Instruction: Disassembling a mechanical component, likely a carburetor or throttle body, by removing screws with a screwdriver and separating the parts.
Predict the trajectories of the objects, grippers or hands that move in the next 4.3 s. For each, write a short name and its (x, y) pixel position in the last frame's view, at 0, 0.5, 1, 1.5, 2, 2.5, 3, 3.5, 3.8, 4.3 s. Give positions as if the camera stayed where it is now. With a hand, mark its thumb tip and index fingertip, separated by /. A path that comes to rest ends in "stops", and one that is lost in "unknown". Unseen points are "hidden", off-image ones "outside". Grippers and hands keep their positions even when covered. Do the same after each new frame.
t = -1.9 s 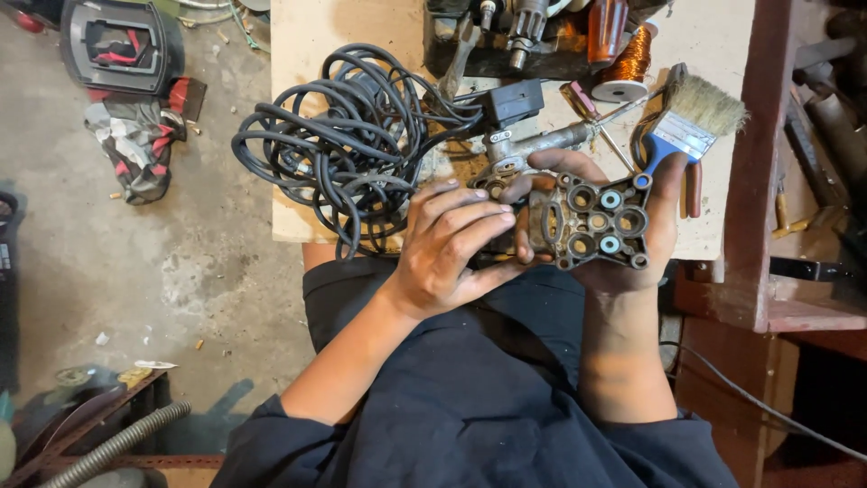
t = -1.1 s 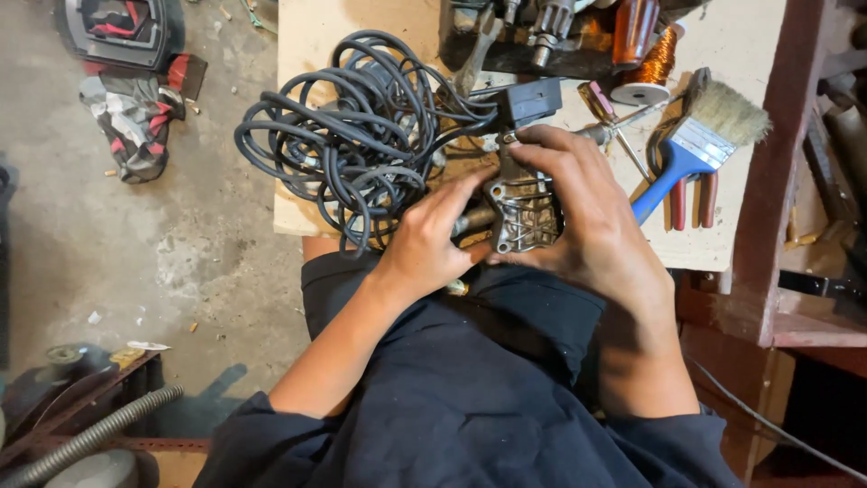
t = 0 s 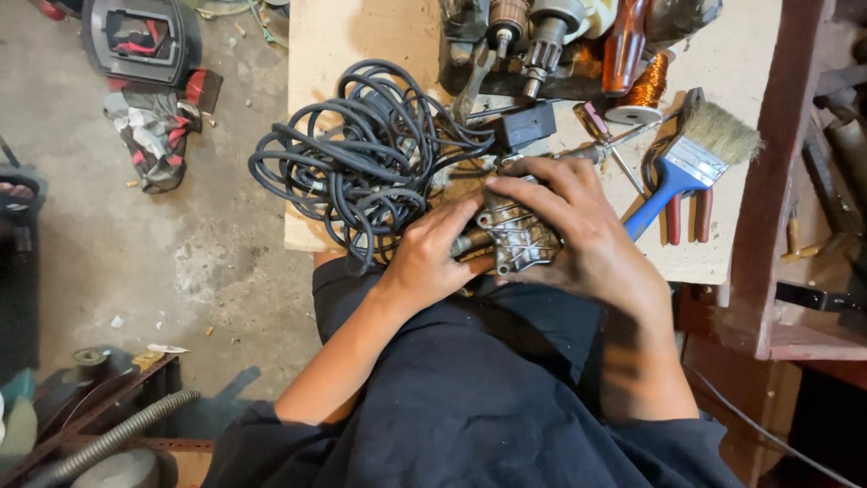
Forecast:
metal pump body with black switch box: (496, 201) (507, 199) (502, 197) (503, 202) (511, 196) (516, 202) (532, 195) (551, 200) (540, 196) (542, 195)
ribbed metal valve cover: (520, 233) (548, 226) (526, 225) (532, 229) (531, 228) (535, 230) (536, 249) (546, 244) (535, 244) (534, 247)
left hand: (499, 253)/(483, 195) (503, 255)/(490, 192) (500, 252)/(488, 192) (502, 253)/(489, 192) (500, 260)/(494, 181) (542, 249)/(511, 193) (532, 273)/(516, 204) (546, 259)/(535, 175) (548, 249)/(529, 219) (538, 237)/(529, 186)
right hand: (497, 279)/(497, 181) (522, 280)/(537, 167) (503, 276)/(515, 166) (510, 267)/(525, 166) (539, 257)/(531, 162) (540, 233)/(547, 211) (531, 274)/(583, 192) (510, 269)/(575, 168) (504, 286)/(566, 183) (500, 256)/(554, 183)

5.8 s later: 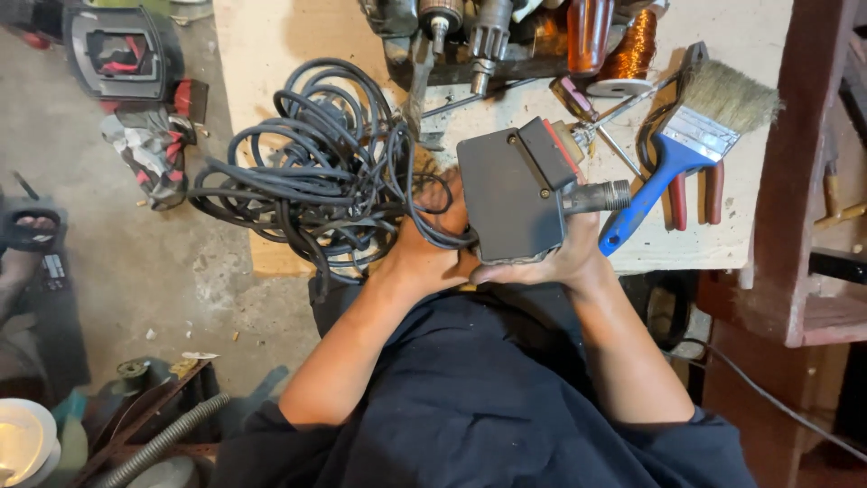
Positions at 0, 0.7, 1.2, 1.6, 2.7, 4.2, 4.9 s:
metal pump body with black switch box: (522, 201) (488, 193) (459, 187) (468, 194) (474, 190) (470, 188) (474, 196)
ribbed metal valve cover: (520, 258) (497, 250) (494, 224) (502, 227) (508, 213) (492, 219) (507, 233)
worn cylindrical metal rotor with shaft: (583, 136) (583, 136) (540, 155) (601, 170) (595, 232) (520, 221) (583, 172)
left hand: (515, 271)/(500, 159) (530, 258)/(507, 207) (506, 266)/(462, 198) (493, 270)/(465, 195) (505, 266)/(454, 185) (508, 264)/(458, 182) (498, 272)/(470, 201)
right hand: (481, 273)/(543, 177) (496, 307)/(520, 156) (572, 184)/(553, 149) (600, 195)/(613, 171) (585, 278)/(630, 250) (533, 250)/(542, 225) (597, 213)/(618, 169)

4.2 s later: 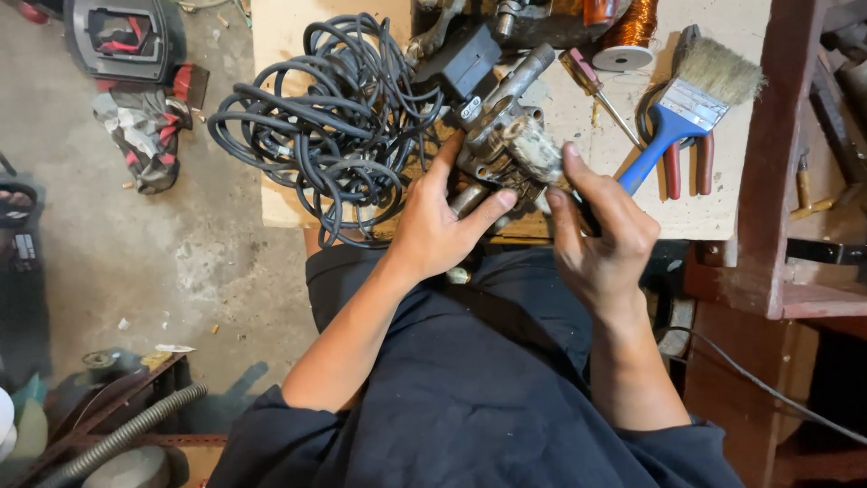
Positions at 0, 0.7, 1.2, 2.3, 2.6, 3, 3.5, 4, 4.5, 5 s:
metal pump body with black switch box: (488, 129) (491, 137) (533, 152) (517, 158) (516, 186) (497, 184) (489, 179) (483, 179) (490, 178) (483, 174)
ribbed metal valve cover: (507, 160) (520, 175) (494, 181) (550, 208) (564, 220) (538, 227) (528, 223) (522, 224) (527, 221) (534, 199)
worn cylindrical metal rotor with shaft: (536, 152) (598, 104) (590, 134) (473, 113) stops
left hand: (521, 200)/(474, 128) (511, 210)/(485, 147) (452, 186)/(498, 205) (533, 227)/(533, 191) (526, 234)/(518, 150) (467, 199)/(503, 146) (459, 211)/(500, 154) (439, 201)/(503, 152) (461, 189)/(497, 149) (470, 221)/(478, 146)
right hand: (547, 182)/(559, 153) (606, 152)/(628, 108) (603, 147)/(616, 99) (673, 152)/(638, 99) (526, 245)/(568, 123) (499, 240)/(544, 141) (494, 233)/(543, 150) (488, 232)/(540, 155) (493, 228)/(547, 142) (606, 203)/(528, 121)

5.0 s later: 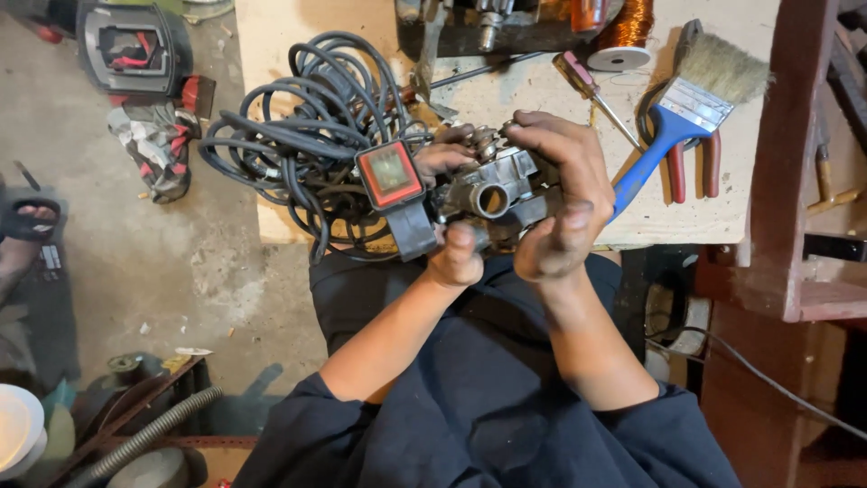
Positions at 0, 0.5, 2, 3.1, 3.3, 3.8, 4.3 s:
metal pump body with black switch box: (467, 192) (483, 208) (506, 192) (492, 145) (488, 149) (467, 122) (466, 125)
ribbed metal valve cover: (522, 217) (517, 241) (537, 223) (537, 154) (524, 170) (517, 146) (507, 132)
worn cylindrical metal rotor with shaft: (460, 126) (460, 126) (460, 126) hidden hidden (619, 125) (562, 155)
left hand: (455, 241)/(466, 160) (498, 244)/(491, 184) (512, 214)/(507, 168) (476, 157)/(475, 133) (473, 160)/(463, 139) (482, 160)/(443, 125) (507, 166)/(436, 124)
right hand: (591, 225)/(513, 135) (593, 235)/(523, 162) (610, 247)/(540, 151) (594, 177)/(590, 140) (557, 204)/(563, 191) (638, 211)/(633, 186) (579, 232)/(556, 229)

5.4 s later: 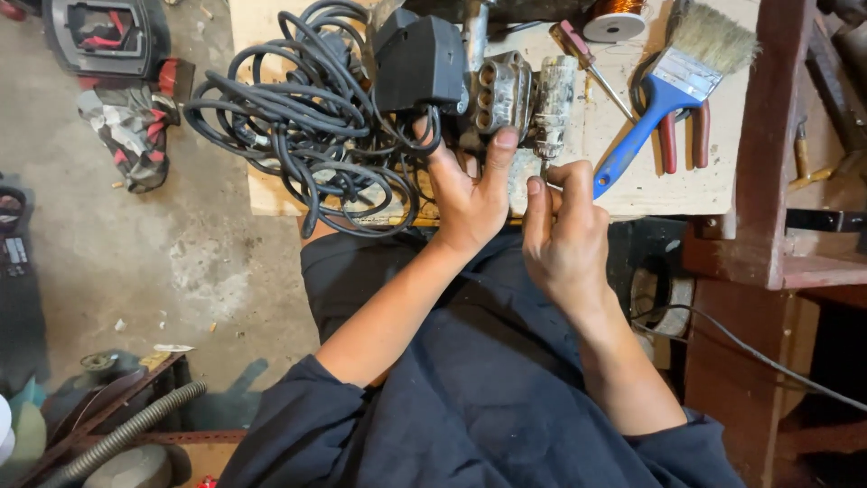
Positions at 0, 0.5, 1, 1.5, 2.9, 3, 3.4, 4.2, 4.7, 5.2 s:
metal pump body with black switch box: (463, 88) (461, 90) (461, 86) (461, 85) (501, 97) (512, 107) (513, 101) (521, 121) (540, 155) (544, 149)
ribbed metal valve cover: (504, 95) (501, 96) (506, 94) (501, 96) (541, 114) (549, 127) (539, 142) (555, 119) (570, 114) (566, 108)
worn cylindrical metal rotor with shaft: (553, 106) (549, 109) (722, 85) (553, 103) hidden hidden hidden hidden hidden hidden
left hand: (512, 139)/(438, 97) (513, 135)/(444, 94) (502, 135)/(453, 98) (523, 143)/(447, 96) (479, 129)/(491, 101) (482, 137)/(495, 112) (484, 163)/(462, 120) (493, 166)/(518, 131) (469, 123)/(539, 76) (484, 157)/(536, 73)
right hand: (541, 183)/(546, 180) (531, 184)/(541, 182) (638, 178)/(644, 177) (547, 176)/(548, 175) (538, 154)/(560, 83) (516, 159)/(565, 88) (508, 183)/(593, 90) (581, 133)/(563, 107) (585, 176)/(593, 77) (518, 176)/(565, 75)

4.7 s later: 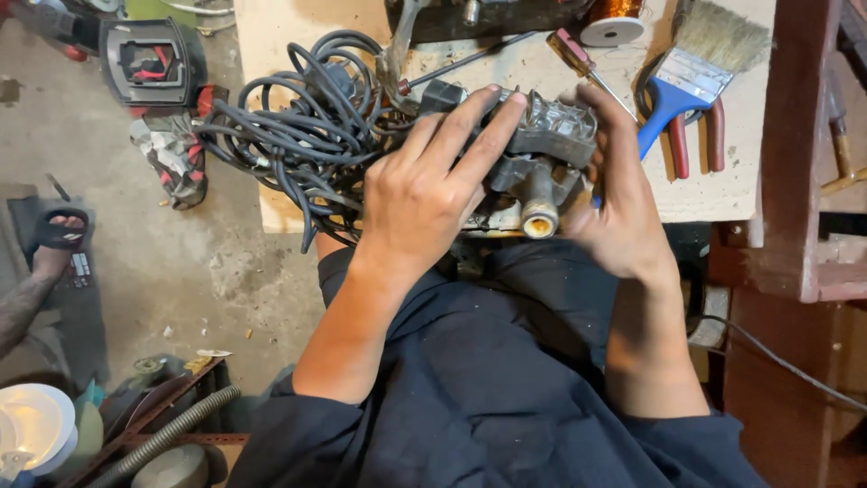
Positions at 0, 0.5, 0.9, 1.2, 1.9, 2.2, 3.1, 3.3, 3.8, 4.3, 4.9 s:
metal pump body with black switch box: (526, 174) (531, 167) (542, 161) (536, 161) (549, 128) (545, 127) (515, 130) (512, 132) (468, 115) (481, 151) (463, 157)
ribbed metal valve cover: (553, 131) (551, 125) (561, 117) (554, 118) (567, 85) (565, 84) (564, 144) (560, 155) (511, 153) (526, 182) (510, 181)
left hand: (459, 142)/(516, 98) (477, 174)/(515, 94) (522, 164)/(539, 79) (532, 148)/(543, 76) (540, 57)/(551, 53) (536, 49)/(550, 51) (447, 168)/(461, 157) (481, 182)/(500, 163) (523, 190)/(487, 114) (510, 228)/(503, 146) (519, 172)/(474, 71)
right hand: (564, 196)/(579, 92) (506, 194)/(545, 93) (523, 160)/(553, 82) (536, 179)/(558, 79) (521, 152)/(558, 57) (520, 173)/(560, 63) (554, 174)/(556, 126) (541, 196)/(550, 150) (530, 203)/(611, 71) (462, 214)/(493, 105) (493, 245)/(488, 108)

